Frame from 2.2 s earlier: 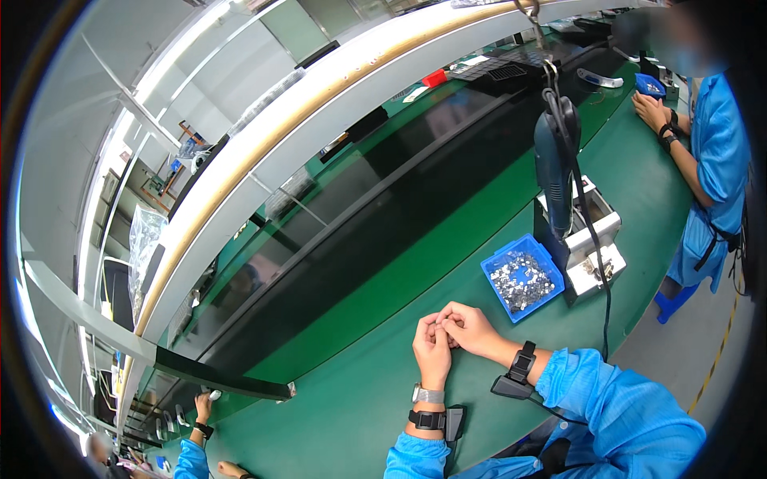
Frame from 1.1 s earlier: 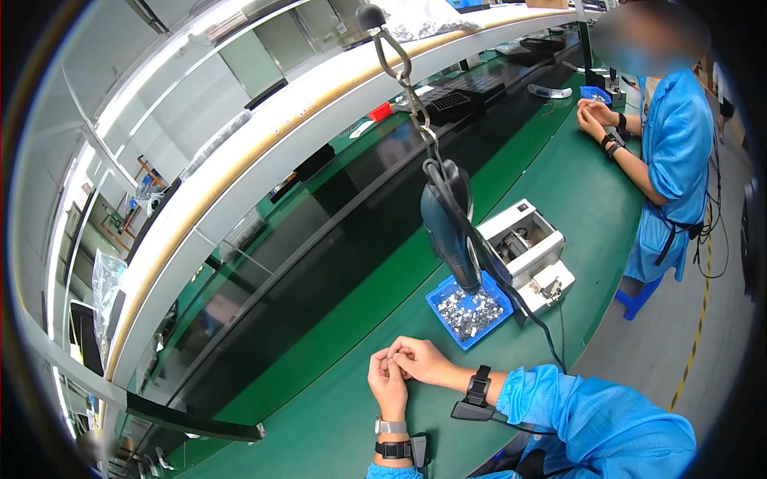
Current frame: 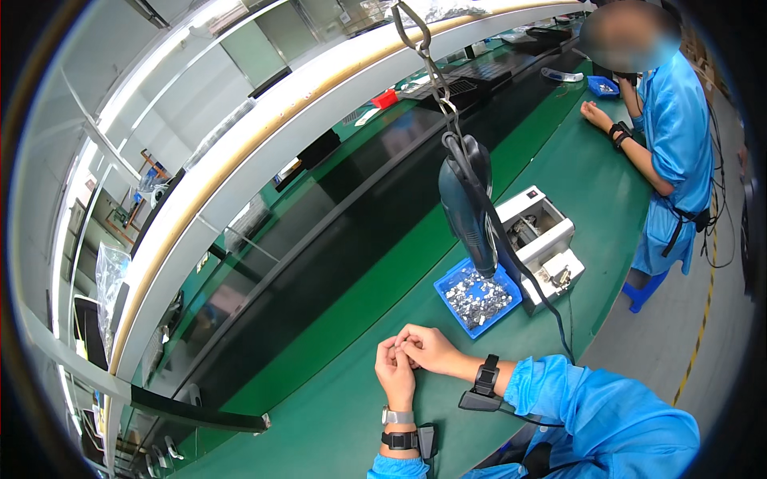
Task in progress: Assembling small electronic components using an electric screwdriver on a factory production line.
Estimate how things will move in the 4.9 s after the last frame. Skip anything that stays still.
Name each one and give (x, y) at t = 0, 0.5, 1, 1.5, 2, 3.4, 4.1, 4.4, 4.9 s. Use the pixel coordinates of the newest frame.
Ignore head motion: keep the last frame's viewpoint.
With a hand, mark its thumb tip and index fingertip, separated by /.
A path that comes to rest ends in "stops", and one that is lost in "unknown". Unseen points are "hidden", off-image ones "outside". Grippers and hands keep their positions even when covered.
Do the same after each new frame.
right hand: (403, 346)/(400, 346) (404, 346)/(401, 347) (404, 345)/(402, 346) (404, 344)/(402, 345) (404, 345)/(401, 346) (468, 288)/(471, 281) (455, 295)/(459, 292) (467, 298)/(462, 291) (467, 299)/(466, 294)

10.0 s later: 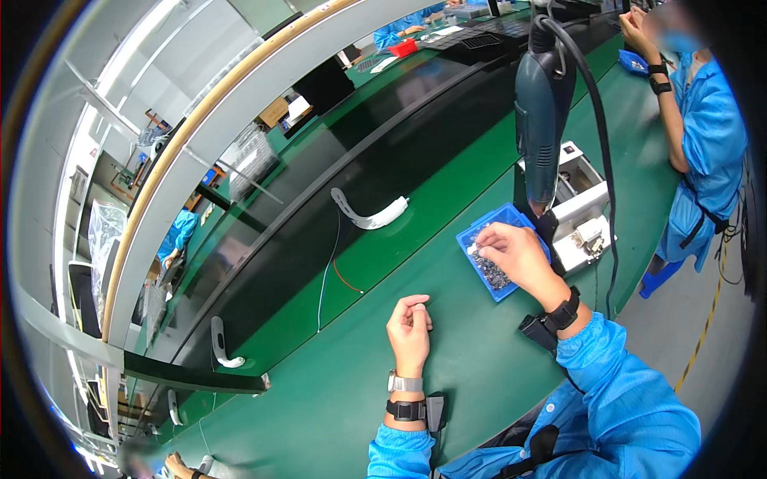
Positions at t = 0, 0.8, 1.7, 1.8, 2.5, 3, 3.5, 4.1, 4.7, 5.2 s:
curved white plastic housing with wires: (221, 352) (221, 352) (221, 352) (221, 352) (221, 352) (221, 352) (221, 352) (221, 352) (297, 284) (382, 347)
small metal clip: (473, 249) (470, 250) (472, 252) (472, 252) hidden hidden hidden hidden (420, 315) (455, 320)
right hand: (484, 252)/(483, 242) (482, 247)/(476, 243) (479, 250)/(476, 246) (478, 250)/(476, 244) (428, 315)/(422, 310) (418, 318)/(412, 310) (420, 313)/(413, 307) (427, 305)/(423, 303) (426, 311)/(424, 310) (463, 315)/(454, 311)

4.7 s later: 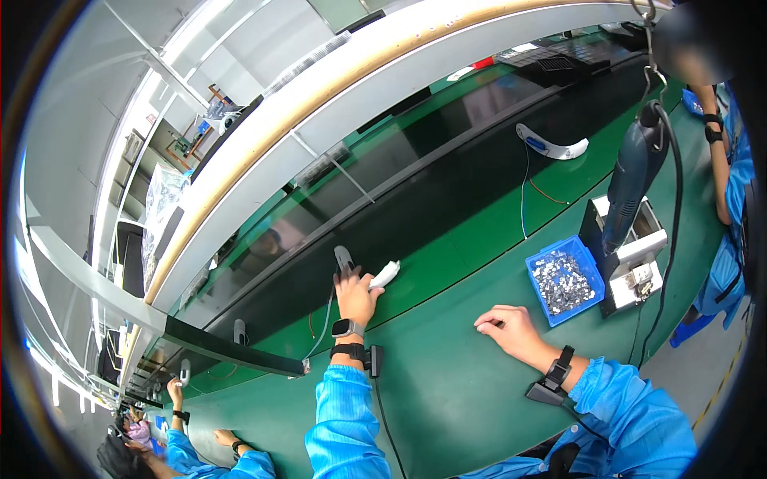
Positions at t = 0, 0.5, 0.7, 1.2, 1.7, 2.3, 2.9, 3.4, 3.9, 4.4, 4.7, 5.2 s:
dark teal electric screwdriver: (634, 177) (634, 177) (634, 177) (634, 177) (634, 177) (634, 177) (634, 177) (634, 177) (618, 186) (702, 253) (697, 266) (686, 257)
curved white plastic housing with wires: (366, 279) outside outside (527, 425) (502, 419) (560, 403) (566, 395) (562, 401) (575, 431) (655, 417) (684, 383) (669, 412)
small metal clip: (477, 328) (514, 338) (552, 351) (537, 344) (521, 354) (527, 363) hidden hidden hidden hidden hidden hidden
left hand: (380, 291)/(369, 279) (443, 317)/(470, 312) (476, 325)/(502, 325) (501, 339)/(528, 337) (506, 349)/(521, 325) (529, 364)/(527, 324) (517, 361)/(536, 336) (521, 359)/(537, 342) (518, 357)/(538, 347) (502, 352)/(519, 339) (496, 352)/(516, 340) (495, 349)/(515, 334)
right hand: (484, 325)/(482, 324) (522, 335)/(516, 330) (559, 350)/(558, 344) (542, 343)/(545, 339) (526, 352)/(531, 348) (538, 363)/(543, 359) (542, 373)/(540, 363) (542, 370)/(546, 360) (613, 192)/(590, 144) (678, 238)/(689, 207) (668, 252)/(684, 228) (663, 244)/(677, 222)

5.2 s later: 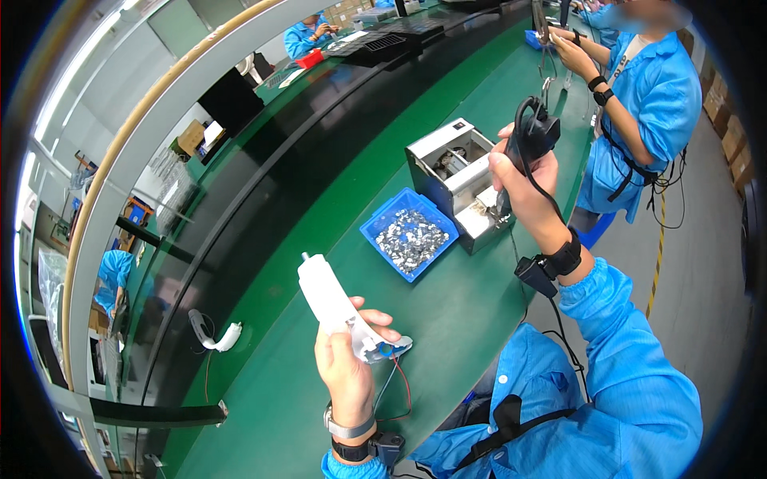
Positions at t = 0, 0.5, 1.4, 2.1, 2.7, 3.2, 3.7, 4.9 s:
dark teal electric screwdriver: (523, 158) (369, 264) (168, 449) (177, 429) (546, 156) (536, 160) (528, 156) (339, 401)
curved white plastic housing with wires: (338, 311) (365, 312) (377, 336) (390, 346) (360, 308) (360, 308) (359, 310) (375, 303)
left hand: (340, 322)/(359, 301) (360, 319)/(382, 297) (354, 318)/(382, 304) (363, 320)/(379, 313) (371, 320)/(379, 295) (373, 326)/(380, 300) (374, 327)/(379, 301) (399, 327)/(402, 303)
right hand: (491, 158)/(502, 132) (557, 95)/(369, 134) (351, 342)/(236, 271) (316, 383)/(243, 297) (601, 159)/(513, 125) (576, 169)/(504, 144) (566, 160)/(498, 144) (620, 195)/(385, 254)

